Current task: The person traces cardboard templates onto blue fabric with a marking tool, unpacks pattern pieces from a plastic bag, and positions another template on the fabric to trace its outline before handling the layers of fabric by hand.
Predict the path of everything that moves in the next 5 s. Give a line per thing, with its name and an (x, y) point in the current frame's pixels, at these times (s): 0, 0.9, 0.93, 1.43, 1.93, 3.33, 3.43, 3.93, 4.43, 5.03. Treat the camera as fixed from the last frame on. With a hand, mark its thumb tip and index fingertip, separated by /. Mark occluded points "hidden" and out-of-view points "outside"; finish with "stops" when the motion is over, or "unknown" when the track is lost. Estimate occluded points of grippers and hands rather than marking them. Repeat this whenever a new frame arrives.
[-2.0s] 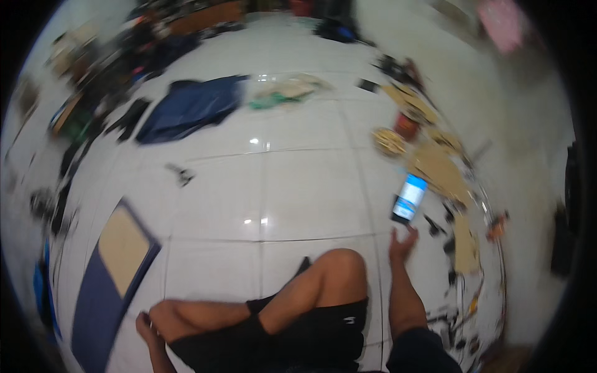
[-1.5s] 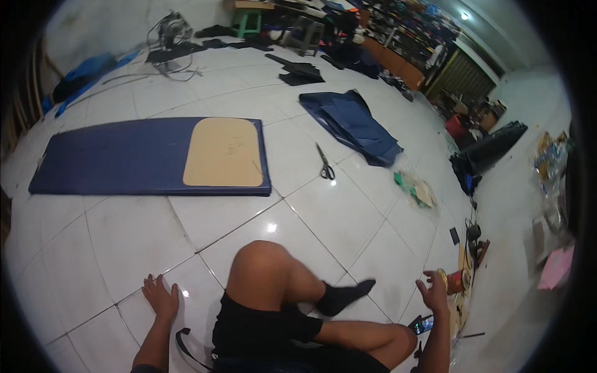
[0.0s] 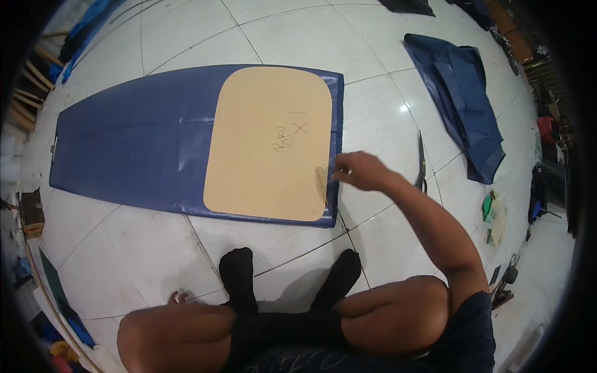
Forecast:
thin marking tool: (327, 189) (376, 178) (375, 177) (345, 229) (326, 233) (327, 229) (324, 232) hidden hidden hidden
left hand: (191, 291)/(184, 280) (248, 231)/(247, 206) (248, 232)/(247, 206) (250, 237)/(249, 210) (252, 237)/(251, 211) (255, 224)/(255, 202) (257, 219)/(259, 198) (258, 220)/(260, 196) (256, 226)/(255, 201) (259, 220)/(256, 195)
right hand: (337, 176)/(341, 169) (373, 184)/(371, 185) (373, 189)/(371, 188) (347, 227)/(343, 215) (328, 234)/(321, 216) (328, 234)/(325, 214) (325, 236)/(324, 217) (290, 135)/(288, 109) (275, 129)/(281, 101) (276, 123)/(281, 95)

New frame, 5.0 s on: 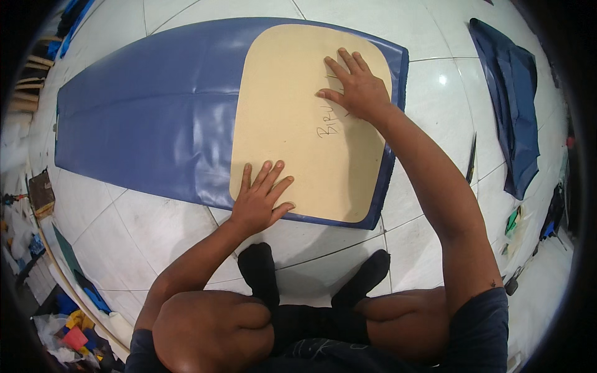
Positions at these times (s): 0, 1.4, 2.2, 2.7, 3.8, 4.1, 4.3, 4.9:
thin marking tool: hidden (249, 163) (255, 81) (266, 45) (335, 31) (367, 41) (378, 48) (393, 71)
left hand: (290, 207)/(289, 179) (309, 188)/(307, 177) (307, 197)/(300, 158) (305, 197)/(301, 158) (299, 206)/(297, 162) (297, 206)/(296, 160) (297, 207)/(300, 159) (293, 206)/(300, 156)
right hand: (320, 93)/(328, 58) (242, 170)/(242, 166) (251, 85)/(254, 83) (261, 51)/(264, 49) (326, 32)/(328, 31) (355, 38)/(357, 38) (367, 44)/(368, 44) (389, 68)/(390, 67)

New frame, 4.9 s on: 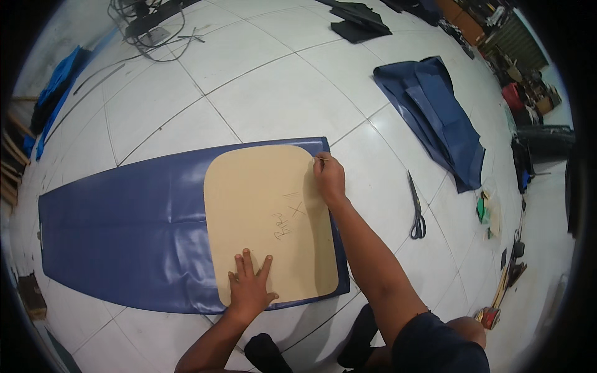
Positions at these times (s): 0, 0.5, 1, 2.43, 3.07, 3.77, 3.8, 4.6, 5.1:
large light cardboard template: (271, 224) (271, 224) (271, 224) (271, 224) (271, 224) (271, 224) (271, 224) (305, 196) (312, 188)
thin marking tool: (322, 159) (325, 183) (330, 224) (312, 293) (250, 300) (298, 267) (300, 265) (353, 220) (352, 237)
left hand: (277, 297)/(269, 257) (274, 296)/(267, 255) (274, 295)/(267, 254) (275, 293)/(270, 251) (251, 282)/(272, 252) (247, 278)/(271, 255) (250, 276)/(272, 254) (200, 260)/(197, 250) (188, 298)/(187, 289)
right hand: (318, 159)/(318, 156) (324, 183)/(324, 180) (328, 223)/(330, 219) (314, 296)/(315, 293) (254, 306)/(252, 301) (228, 293)/(224, 289) (229, 293)/(224, 288) (349, 224)/(352, 213) (340, 235)/(351, 233)

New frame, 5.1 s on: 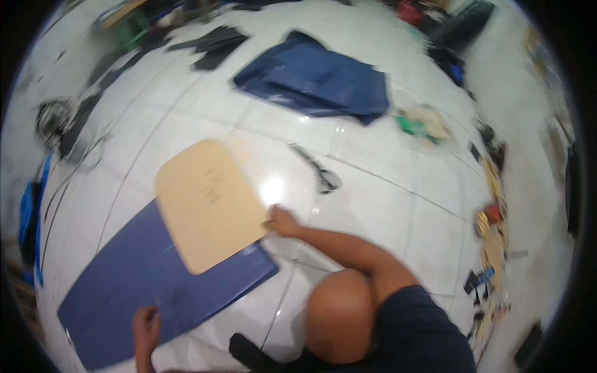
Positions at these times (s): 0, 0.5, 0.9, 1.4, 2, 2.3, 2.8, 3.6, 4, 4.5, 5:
large light cardboard template: (211, 203) (316, 197) (392, 200) (429, 221) stops
thin marking tool: (271, 222) (363, 206) (434, 218) hidden hidden hidden hidden hidden hidden hidden hidden
clear plastic bag: (423, 126) (423, 126) (423, 126) (417, 123) (394, 178) (374, 215) (364, 217) (437, 144) (432, 144) (426, 143) (431, 154)
bunch of small cardboard pattern pieces: hidden hidden hidden hidden (400, 170) (403, 191) (398, 193) (370, 223) (375, 222) (391, 217) (393, 217)
small rounded cardboard piece: hidden hidden hidden hidden (424, 137) (416, 166) (410, 171) (404, 179) (407, 177) (413, 173) (412, 171)
stack of green fabric pieces: (410, 126) (410, 126) (410, 126) (410, 126) (386, 197) (364, 238) (356, 244) (344, 258) (353, 258) (373, 255) (383, 257)
small folded green fabric: hidden hidden hidden hidden (374, 195) (360, 233) (344, 243) (335, 265) (345, 267) (366, 266) (373, 269)
darker rounded cardboard template: hidden hidden hidden hidden hidden hidden hidden (359, 193) (366, 188) (378, 189) (380, 191)
left hand: (157, 320)/(155, 313) (239, 238)/(237, 229) (331, 226)/(326, 211) (334, 234)/(329, 216) (322, 231)/(315, 215) (308, 234)/(297, 223) (296, 248)/(294, 248) (312, 252)/(303, 241) (321, 256)/(312, 247) (342, 270)/(336, 253) (357, 284)/(351, 265)
right hand: (257, 226)/(268, 219) (360, 205)/(364, 206) (426, 218)/(431, 217) (404, 148)/(404, 143) (383, 246)/(387, 240) (414, 195)/(414, 190) (418, 180)/(418, 183) (487, 95)/(489, 100) unknown

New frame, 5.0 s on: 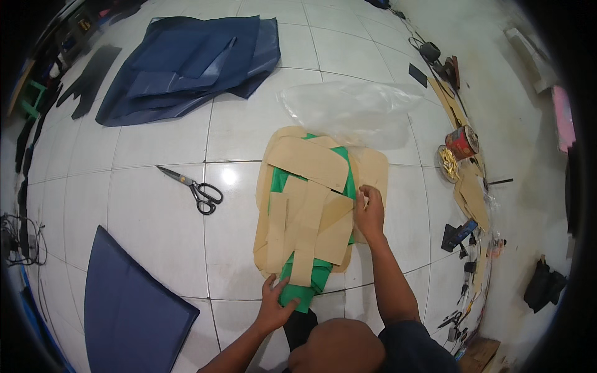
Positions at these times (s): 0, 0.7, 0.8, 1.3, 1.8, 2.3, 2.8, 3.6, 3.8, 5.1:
bunch of small cardboard pattern pieces: (308, 224) (307, 227) (311, 225) (312, 222) (304, 219) (388, 212) (390, 204) stops
small rounded cardboard piece: (308, 162) (308, 157) (308, 157) (308, 157) (308, 157) (308, 157) (319, 154) (399, 187) stops
narrow cardboard strip: hidden hidden hidden hidden (272, 241) (302, 223) (302, 223) (309, 223) (327, 230) hidden
wide cardboard strip: hidden hidden hidden hidden hidden hidden hidden (301, 149) (301, 149) (417, 179)
stack of green fabric pieces: (315, 269) (315, 201) stops
small folded green fabric: (298, 297) (331, 274) stops
darker rounded cardboard template: (262, 210) (273, 192) stops
left hand: (296, 300)/(285, 278) (279, 278)/(263, 257) (285, 283)/(270, 260) (292, 279)/(282, 262) (307, 282)/(297, 261) (271, 270)/(267, 258) (269, 270)/(262, 255) (289, 258)/(280, 249) (314, 272)/(306, 263) (282, 270)/(274, 255)
right hand: (358, 191)/(361, 185) (336, 187)/(339, 177) (356, 191)/(359, 184) (332, 238)/(351, 234) (316, 237)/(336, 233) (398, 229)/(408, 234) (348, 172)/(362, 169) (362, 236)/(364, 237) (337, 238)/(348, 241) (440, 184)/(443, 185)

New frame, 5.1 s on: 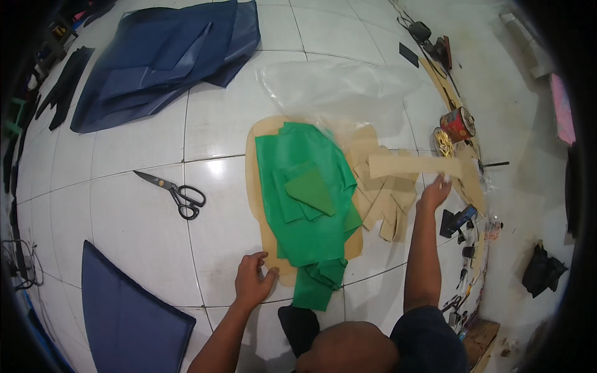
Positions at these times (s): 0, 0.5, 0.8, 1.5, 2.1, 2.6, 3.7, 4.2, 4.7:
thin marking tool: hidden (349, 194) (346, 196) (346, 158) (345, 130) (371, 154) hidden (385, 190) (326, 266)
clear plastic bag: (336, 93) (336, 93) (336, 93) (336, 93) (338, 100) (362, 82) stops
stack of green fabric pieces: (303, 194) (301, 194) (300, 196) (389, 218) (381, 242) stops
small folded green fabric: (317, 286) (317, 286) (317, 286) (317, 286) (317, 286) (317, 286) (317, 286) (317, 286) (330, 310)
darker rounded cardboard template: (255, 198) (255, 198) (255, 198) (310, 202) (303, 198) (254, 199) (391, 142) (390, 151) (391, 154)
stack of long cardboard pattern pieces: hidden hidden hidden (291, 280) (289, 283) (245, 290) (236, 205) (237, 204) (233, 209)
left hand: (275, 271)/(265, 256) (273, 272)/(264, 255) (273, 272)/(263, 254) (268, 215)/(238, 202) (262, 210)/(246, 205) (206, 220)/(196, 215) (204, 248)/(185, 237) (216, 253)/(197, 241) (194, 267)/(184, 256)
right hand: (437, 171)/(440, 172) (323, 199)/(347, 192) (325, 198)/(347, 192) (411, 224)/(423, 222) (338, 140)/(345, 122) (356, 150)/(364, 151) (415, 188)/(417, 200) (374, 186)/(386, 184) (302, 292)/(316, 276)

